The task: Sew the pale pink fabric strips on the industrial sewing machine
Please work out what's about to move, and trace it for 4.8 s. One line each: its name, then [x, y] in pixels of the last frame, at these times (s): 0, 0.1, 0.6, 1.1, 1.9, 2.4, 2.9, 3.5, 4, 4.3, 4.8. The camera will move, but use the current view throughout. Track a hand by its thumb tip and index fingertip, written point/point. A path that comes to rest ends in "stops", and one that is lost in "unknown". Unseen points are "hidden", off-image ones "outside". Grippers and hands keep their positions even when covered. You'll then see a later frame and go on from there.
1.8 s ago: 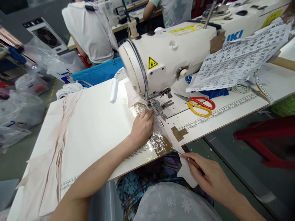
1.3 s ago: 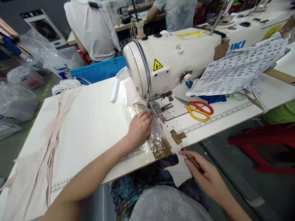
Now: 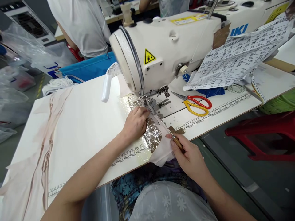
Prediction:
pale pink fabric piece: [163, 145] [163, 144] [159, 141] [156, 138] [158, 137] [156, 137] [155, 138] [146, 120] [147, 126] stops
wooden-handled awl: [176, 140] [174, 139] [168, 130] [164, 126] [166, 123] [164, 124] [165, 125] [144, 143] [158, 117] [155, 116] [155, 115]
left hand: [143, 117]/[150, 113] [142, 117]/[149, 112] [142, 116]/[149, 111] [143, 118]/[148, 112] [160, 174]/[161, 171] unknown
right hand: [172, 141]/[166, 139] [171, 139]/[165, 137] [166, 132]/[161, 129] [162, 127]/[157, 125] [161, 126]/[157, 125] [160, 127]/[156, 125] [160, 127]/[157, 126] [150, 146]/[139, 142] [162, 121]/[159, 117] [160, 120]/[156, 118] [158, 119]/[155, 115]

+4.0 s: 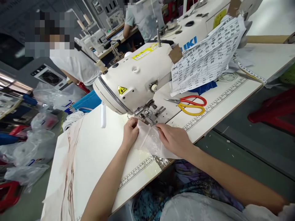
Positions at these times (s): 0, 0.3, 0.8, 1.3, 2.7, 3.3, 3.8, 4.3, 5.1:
pale pink fabric piece: [148, 139] [148, 138] [148, 139] [148, 139] [161, 151] [161, 149] [162, 150] [159, 146] [154, 143]
wooden-handled awl: [156, 128] [153, 127] [153, 126] [153, 126] [175, 150] [170, 145] [166, 142] [163, 141] [162, 142]
left hand: [141, 122]/[140, 126] [141, 122]/[140, 126] [142, 123]/[142, 123] [140, 123]/[140, 124] [147, 133]/[149, 124] [148, 133]/[148, 123] [151, 136]/[151, 125] [150, 136]/[150, 125] [149, 134]/[151, 125]
right hand: [160, 131]/[157, 127] [158, 131]/[155, 128] [156, 130]/[154, 126] [156, 129]/[154, 127] [180, 153]/[174, 149] [175, 148]/[170, 143] [172, 145]/[166, 141] [168, 143]/[164, 141] [164, 145]/[161, 141]

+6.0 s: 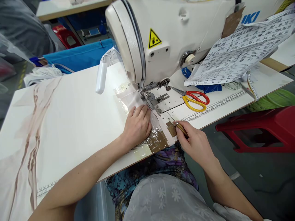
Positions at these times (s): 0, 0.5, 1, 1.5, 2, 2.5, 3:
pale pink fabric piece: [132, 99] [131, 99] [130, 98] [127, 94] [126, 93] [125, 89] [123, 92]
wooden-handled awl: [179, 126] [179, 127] [181, 127] [165, 126] [153, 124] [149, 117] [190, 153]
long pale pink elastic tape: [168, 135] [168, 135] [168, 135] [156, 121] [150, 113] [150, 111] [169, 135]
left hand: [150, 119]/[151, 110] [151, 120]/[151, 110] [151, 120]/[151, 110] [147, 114]/[147, 107] [146, 114]/[147, 107] [142, 111]/[144, 103] [142, 114]/[147, 110]
right hand: [178, 129]/[174, 125] [178, 129]/[175, 125] [177, 129]/[174, 124] [161, 126]/[155, 121] [150, 122]/[148, 118] [150, 120]/[147, 114] [184, 153]/[180, 152]

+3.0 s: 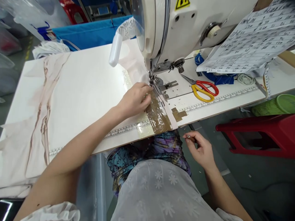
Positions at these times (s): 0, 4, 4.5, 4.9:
wooden-handled awl: [190, 138] [164, 187] [203, 151] [184, 161]
long pale pink elastic tape: [172, 120] [158, 177] [175, 156] [167, 166]
left hand: [151, 94]/[155, 93] [162, 200]/[163, 198] unknown
right hand: [184, 138]/[181, 137] [156, 209]/[164, 193] [194, 151]/[201, 157] unknown

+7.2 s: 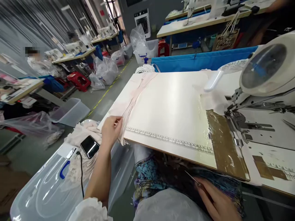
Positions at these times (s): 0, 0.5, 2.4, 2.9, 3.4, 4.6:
pale pink fabric piece: [125, 110] [129, 104] [236, 176] [240, 175] [245, 170] [250, 164]
wooden-handled awl: [198, 183] hidden hidden hidden outside outside
left hand: [124, 121]/[125, 121] [128, 115]/[128, 116] [228, 139]/[227, 123] [233, 135]/[232, 121] [234, 131]/[231, 118] [234, 131]/[234, 123]

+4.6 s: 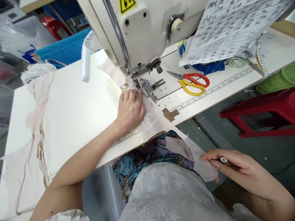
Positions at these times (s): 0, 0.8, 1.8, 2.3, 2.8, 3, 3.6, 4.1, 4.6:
pale pink fabric piece: [159, 123] [149, 112] [154, 116] [149, 114] [147, 111] [151, 114] [156, 114] stops
wooden-handled awl: [224, 161] [206, 145] [215, 145] [215, 148] [210, 151] [209, 151] [203, 147] [189, 140] [176, 131]
long pale pink elastic tape: hidden [166, 127] [163, 128] [150, 140] [166, 128] stops
left hand: [143, 102]/[142, 94] [167, 181]/[163, 189] [160, 131]/[165, 133] [151, 145]/[150, 138] [136, 118]/[141, 118] [137, 98]/[138, 96] [145, 104]/[143, 95] [146, 105]/[144, 96] [137, 100]/[141, 94]
right hand: [210, 160]/[200, 160] [197, 146]/[187, 147] [202, 149]/[193, 148] [200, 151]/[192, 152] [197, 154]/[189, 154] [196, 153]/[189, 153] [191, 149]/[185, 151] [179, 143]/[173, 146] [167, 135]/[162, 136]

